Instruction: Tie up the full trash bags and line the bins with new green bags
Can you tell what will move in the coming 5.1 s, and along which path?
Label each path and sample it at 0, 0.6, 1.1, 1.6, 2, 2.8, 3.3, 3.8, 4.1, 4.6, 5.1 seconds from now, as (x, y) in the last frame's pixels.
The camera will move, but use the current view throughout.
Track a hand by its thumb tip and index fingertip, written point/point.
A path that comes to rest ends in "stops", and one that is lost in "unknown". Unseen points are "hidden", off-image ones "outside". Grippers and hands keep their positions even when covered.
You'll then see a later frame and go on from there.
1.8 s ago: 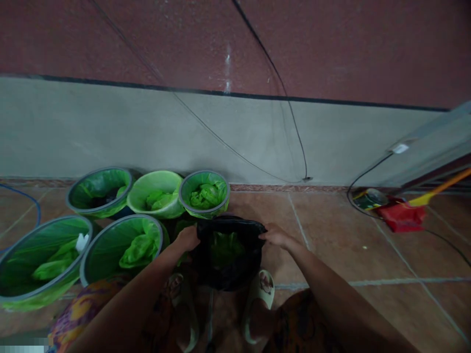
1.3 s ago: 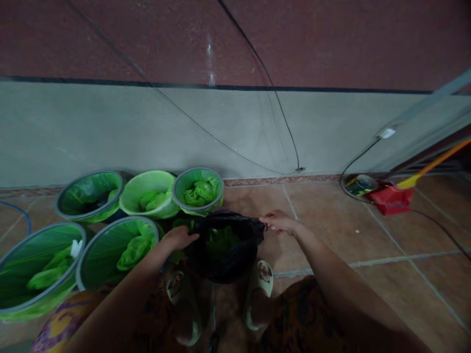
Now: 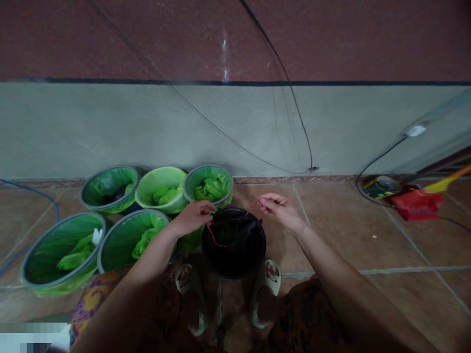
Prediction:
black trash bag with red drawstring: (234, 235) (235, 237) (239, 240) (238, 237) (239, 239) (237, 238) (237, 248) (237, 245) (239, 248) stops
left hand: (212, 219)/(217, 214) (241, 205)/(241, 198) (242, 214)/(247, 219) (235, 209)/(237, 219) (240, 215)/(244, 221) (231, 210)/(233, 218) (247, 223)/(249, 230) (238, 219)/(240, 226) (236, 228)/(241, 227) (239, 232)/(244, 234) (235, 220)/(238, 222)
right hand: (260, 200)/(258, 201) (230, 212)/(230, 213) (247, 194)/(244, 203) (239, 206)/(238, 207) (240, 201)/(239, 206) (248, 207)/(245, 212) (235, 200)/(233, 196) (243, 225)/(241, 229) (243, 218)/(233, 217) (237, 227)/(232, 229) (236, 220)/(236, 223)

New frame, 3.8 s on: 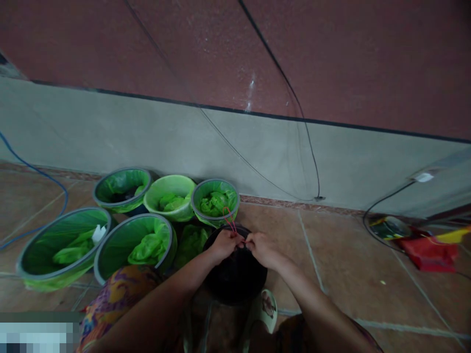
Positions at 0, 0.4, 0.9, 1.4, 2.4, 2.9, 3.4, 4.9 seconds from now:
left hand: (243, 239)/(243, 246) (240, 248)/(245, 247) (243, 253)/(248, 255) (240, 239)/(243, 242) (237, 233)/(235, 241) (244, 241)/(244, 246) (242, 237)/(243, 243) (240, 234)/(247, 230)
right hand: (247, 246)/(244, 250) (248, 238)/(237, 235) (241, 247)/(235, 248) (241, 240)/(240, 243) (243, 232)/(244, 242) (239, 229)/(237, 233) (242, 242)/(243, 248) (239, 236)/(234, 239)

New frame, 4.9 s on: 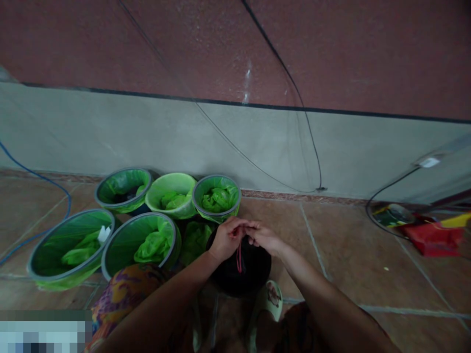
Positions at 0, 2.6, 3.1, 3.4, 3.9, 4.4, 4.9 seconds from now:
black trash bag with red drawstring: (240, 259) (239, 265) (239, 265) (239, 265) (236, 260) (234, 261) (226, 213)
gray-rimmed bin with green liner: (217, 198) (216, 196) (248, 200) (268, 206) (268, 201) stops
left hand: (242, 228)/(249, 224) (218, 216)/(212, 210) (234, 212)/(233, 213) (233, 217)/(230, 212) (230, 279)/(225, 249) (234, 246)/(238, 240) (232, 183)/(236, 182)

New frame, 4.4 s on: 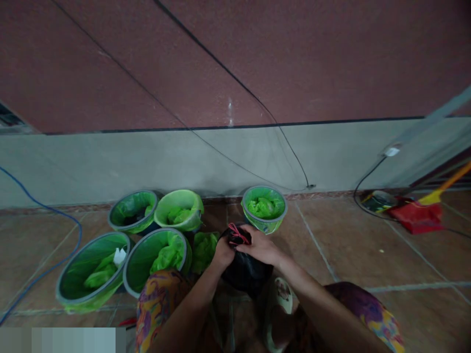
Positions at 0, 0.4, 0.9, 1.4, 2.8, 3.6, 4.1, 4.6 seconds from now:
black trash bag with red drawstring: (240, 257) (229, 220) (219, 218) (220, 219) (219, 203) stops
green plastic trash bag: (204, 249) (204, 249) (204, 249) (204, 249) (212, 219) (234, 203) (253, 224) (257, 217)
left hand: (239, 245)/(242, 240) (230, 192)/(232, 191) (212, 209)/(213, 210) (212, 221)/(207, 211) unknown
right hand: (238, 249)/(235, 231) (235, 197)/(230, 195) (213, 208)/(211, 205) (214, 212)/(218, 205) (220, 197)/(218, 199) (240, 201)/(238, 205) (277, 208)/(267, 206) (301, 205)/(292, 196)

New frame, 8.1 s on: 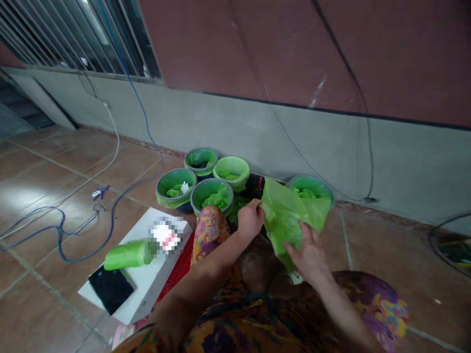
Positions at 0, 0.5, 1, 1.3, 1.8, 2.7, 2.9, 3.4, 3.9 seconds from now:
green plastic trash bag: (291, 218) (289, 223) (288, 214) (286, 223) (301, 237) (291, 232) (291, 228) (282, 229) (286, 237)
left hand: (258, 209)/(262, 204) (266, 207)/(271, 203) (259, 188)/(261, 185) (284, 191)/(287, 187) (275, 192)/(277, 191) (286, 188)/(292, 185) (281, 189)/(286, 186) (266, 193)/(272, 189) (264, 195)/(269, 192)
right hand: (288, 241)/(300, 221) (295, 207)/(286, 201) (367, 218)/(351, 207) (310, 213)/(316, 189) (349, 205)/(336, 194) (311, 210)/(319, 187) (316, 203)/(306, 196) (308, 220)/(316, 200) (329, 213)/(317, 196)

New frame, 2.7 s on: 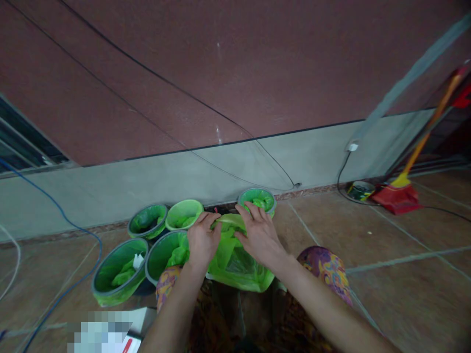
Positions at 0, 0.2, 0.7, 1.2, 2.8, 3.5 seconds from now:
left hand: (217, 221)/(221, 216) (214, 224)/(219, 218) (206, 233)/(211, 226) (208, 234)/(212, 228) (217, 242)/(220, 240) (189, 231)/(196, 224)
right hand: (243, 229)/(239, 208) (244, 221)/(237, 219) (248, 237)/(245, 217) (253, 226)/(240, 216) (256, 231)/(248, 223) (284, 246)/(278, 244)

